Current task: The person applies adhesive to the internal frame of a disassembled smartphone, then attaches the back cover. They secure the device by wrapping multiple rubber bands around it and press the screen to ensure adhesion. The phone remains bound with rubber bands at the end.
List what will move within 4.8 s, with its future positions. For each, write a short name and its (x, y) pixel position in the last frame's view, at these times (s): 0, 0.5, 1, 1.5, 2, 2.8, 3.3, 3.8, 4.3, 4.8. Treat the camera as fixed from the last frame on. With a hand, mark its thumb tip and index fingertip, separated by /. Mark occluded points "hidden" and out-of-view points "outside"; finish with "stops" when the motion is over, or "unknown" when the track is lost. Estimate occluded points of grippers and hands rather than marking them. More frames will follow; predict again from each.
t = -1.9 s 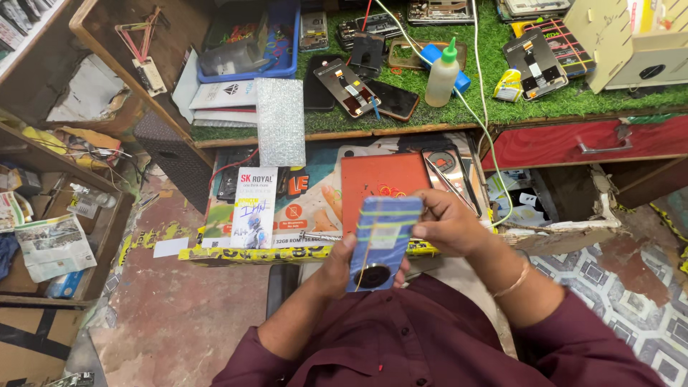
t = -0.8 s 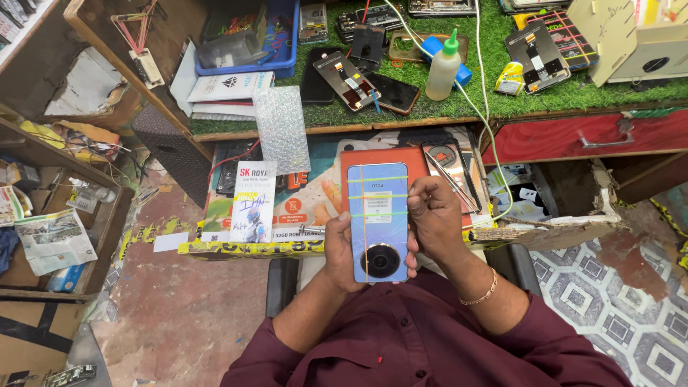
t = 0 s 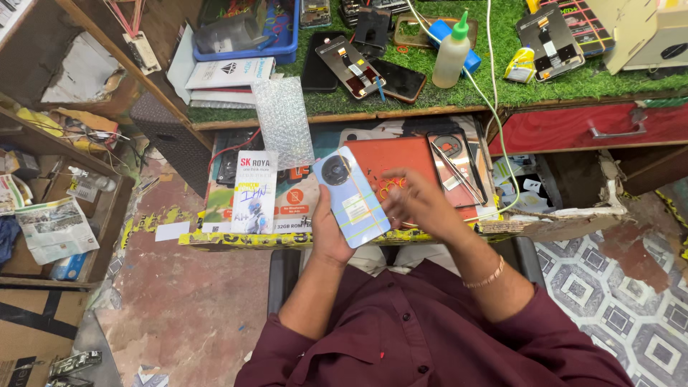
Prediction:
blue smartphone: (350, 198) (352, 196) (362, 192) (369, 220) (390, 243) (381, 242) (348, 238) (342, 208) (353, 217) (385, 239)
yellow rubber band: hidden (400, 174) (402, 188) (437, 201) (407, 226) (399, 219) (346, 201) (328, 174) (348, 177) (380, 200)
red rubber band: hidden hidden hidden hidden hidden hidden hidden hidden (446, 182) (436, 206)
left hand: (319, 184)/(355, 172) (323, 182)/(361, 170) (331, 180)/(378, 170) (341, 194)/(399, 194) (379, 204)/(420, 225) (358, 221)/(404, 226) (318, 202)/(370, 210) (301, 194)/(351, 183) (318, 188)/(376, 182) (359, 217)/(390, 198)
right hand: (389, 194)/(383, 177) (392, 177)/(394, 173) (408, 185)/(404, 192) (444, 221)/(416, 186) (418, 250)/(393, 205) (433, 228)/(399, 194) (399, 181)/(394, 174) (382, 190)/(384, 186) (507, 159)/(508, 179) (418, 274)/(410, 196)

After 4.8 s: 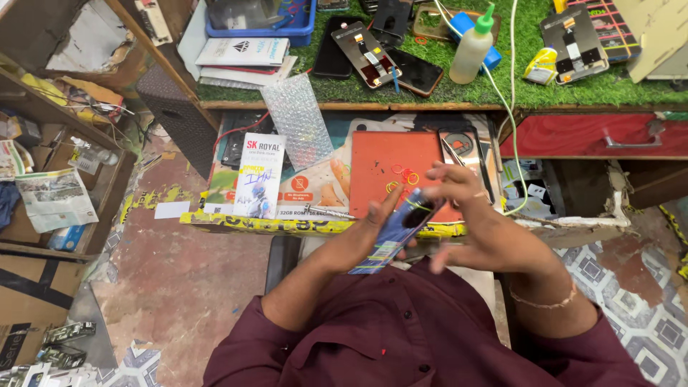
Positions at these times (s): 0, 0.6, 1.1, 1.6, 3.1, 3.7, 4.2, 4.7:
blue smartphone: (396, 231) (413, 241) (412, 238) (394, 214) (402, 254) (399, 264) (367, 217) (360, 174)
yellow rubber band: (393, 191) (431, 222) (428, 217) (394, 183) (410, 218) (408, 229) (366, 181) (353, 138)
red rubber band: (451, 201) (436, 229) (426, 231) (460, 190) (408, 230) (405, 240) (366, 191) (355, 148)
left hand: (372, 206)/(402, 190) (403, 217)/(432, 218) (393, 210)/(424, 197) (355, 188)/(418, 192) (383, 214)/(424, 229) (380, 230)/(423, 242) (338, 198)/(389, 199) (323, 172)/(373, 165)
right hand: (429, 268)/(428, 188) (440, 268)/(426, 209) (444, 263)/(428, 208) (535, 178)/(514, 169) (414, 219)/(404, 211) (419, 192)/(409, 193) (398, 171)/(396, 166) (392, 173)/(395, 173)

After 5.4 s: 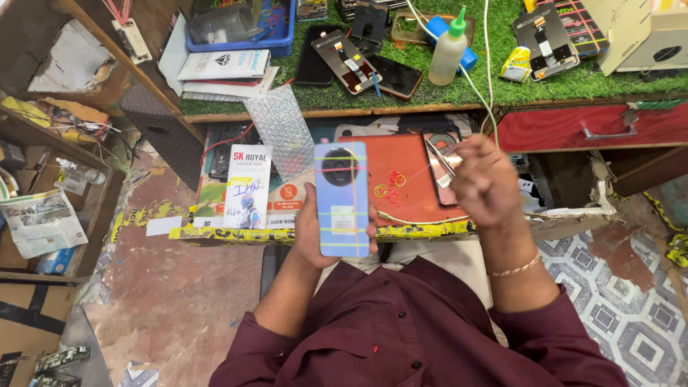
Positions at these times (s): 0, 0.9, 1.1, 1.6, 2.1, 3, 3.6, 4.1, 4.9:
blue smartphone: (342, 200) (387, 210) (377, 200) (390, 193) (396, 230) (376, 196) (384, 198) (390, 240) (380, 273)
yellow rubber band: (340, 158) (404, 179) (383, 164) hidden hidden (378, 158) (391, 159) (376, 205) (373, 238)
red rubber band: (340, 170) (398, 189) (381, 176) hidden hidden (378, 169) (389, 171) (381, 217) (374, 249)
pink-red rubber band: hidden (417, 197) (418, 199) (433, 202) (410, 198) (377, 191) (385, 192) (388, 235) (379, 266)
left hand: (303, 182)/(366, 190) (365, 195)/(389, 183) (339, 186)/(393, 190) (363, 200)/(366, 151) (406, 236)/(398, 176) (340, 181)/(401, 190) (347, 180)/(401, 185) (335, 198)/(353, 180) (343, 245)/(352, 221)
right hand: (477, 158)/(466, 150) (414, 224)/(409, 157) (471, 217)/(458, 222) (471, 198)/(415, 155) (414, 239)/(395, 219) (410, 196)/(411, 190) (412, 182)/(418, 164) (404, 211)/(404, 176) (398, 230)/(388, 215)

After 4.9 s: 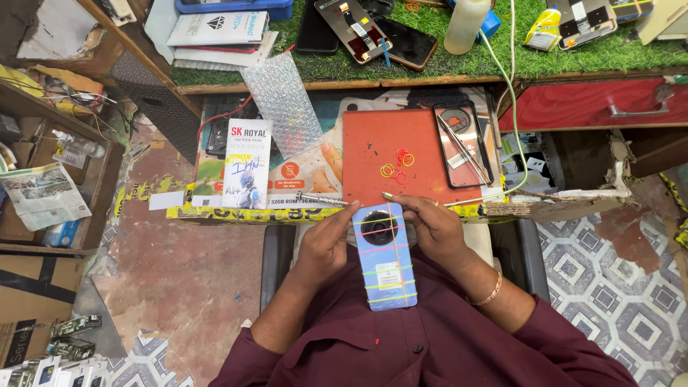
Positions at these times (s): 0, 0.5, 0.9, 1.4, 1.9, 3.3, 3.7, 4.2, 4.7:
blue smartphone: (384, 256) (385, 257) (384, 254) (361, 247) (352, 215) (371, 189) (383, 197) (373, 194) (367, 190)
yellow rubber band: (407, 159) (407, 159) (407, 159) hidden hidden (417, 159) (405, 183) (396, 195) (389, 193)
left hand: (346, 227)/(356, 202) (347, 225)/(356, 206) (351, 213)/(390, 206) (344, 222)/(366, 218) (349, 203)/(324, 168) (379, 182)/(335, 132) (389, 193)/(353, 141) (377, 186)/(333, 134) (371, 182)/(326, 133)
right hand: (404, 212)/(394, 196) (405, 207)/(400, 200) (408, 205)/(399, 196) (388, 165)/(386, 160) (384, 170)/(384, 161) (405, 187)/(417, 132) (391, 207)/(394, 151) (380, 233)/(376, 170) (376, 237)/(372, 180)

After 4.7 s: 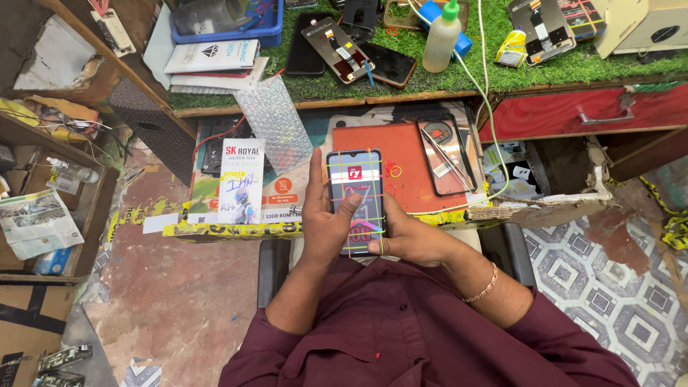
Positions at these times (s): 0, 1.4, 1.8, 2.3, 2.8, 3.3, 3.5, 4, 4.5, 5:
blue smartphone: (356, 202) (357, 187) (360, 189) (362, 191) (357, 186) (348, 179) (347, 179) (358, 183) (354, 177) (360, 181)
yellow rubber band: (377, 204) (370, 185) (374, 188) (376, 190) (372, 183) (361, 175) (361, 175) (372, 180) (368, 173) (374, 177)
left hand: (359, 194)/(315, 151) (311, 163)/(370, 158) (317, 164)/(376, 160) (327, 165)/(380, 162) (323, 166)/(372, 155) (307, 161)/(355, 143) (306, 163)/(357, 147) (320, 166)/(368, 151) (312, 164)/(363, 147) (321, 166)/(371, 151)
right hand: (366, 247)/(361, 193) (375, 243)/(368, 231) (393, 216)/(381, 205) (396, 211)/(395, 170) (382, 224)/(375, 202) (378, 230)/(369, 220) (387, 227)/(378, 216) (385, 216)/(384, 193) (381, 230)/(376, 221) (386, 213)/(382, 206)

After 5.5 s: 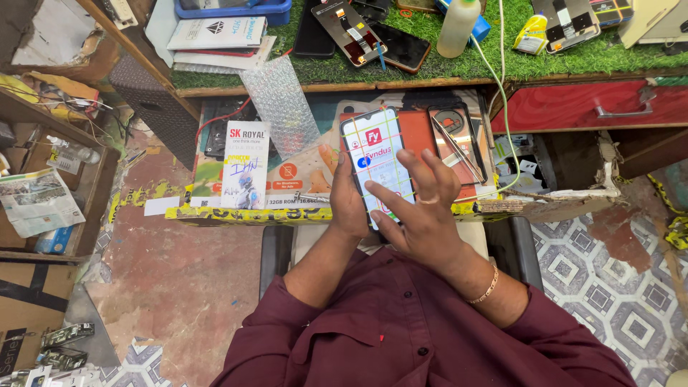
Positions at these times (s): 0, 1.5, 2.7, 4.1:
blue smartphone: (378, 169) (366, 161) (371, 162) (358, 160)
yellow rubber band: (392, 163) (379, 157) (386, 158) (373, 156)
left hand: (337, 152)/(371, 131) (321, 144)/(374, 128) (331, 144)/(376, 130) (316, 143)/(369, 128)
right hand: (374, 212)/(373, 187) (373, 253)/(370, 211) (370, 247)/(367, 187) (389, 248)/(387, 197)

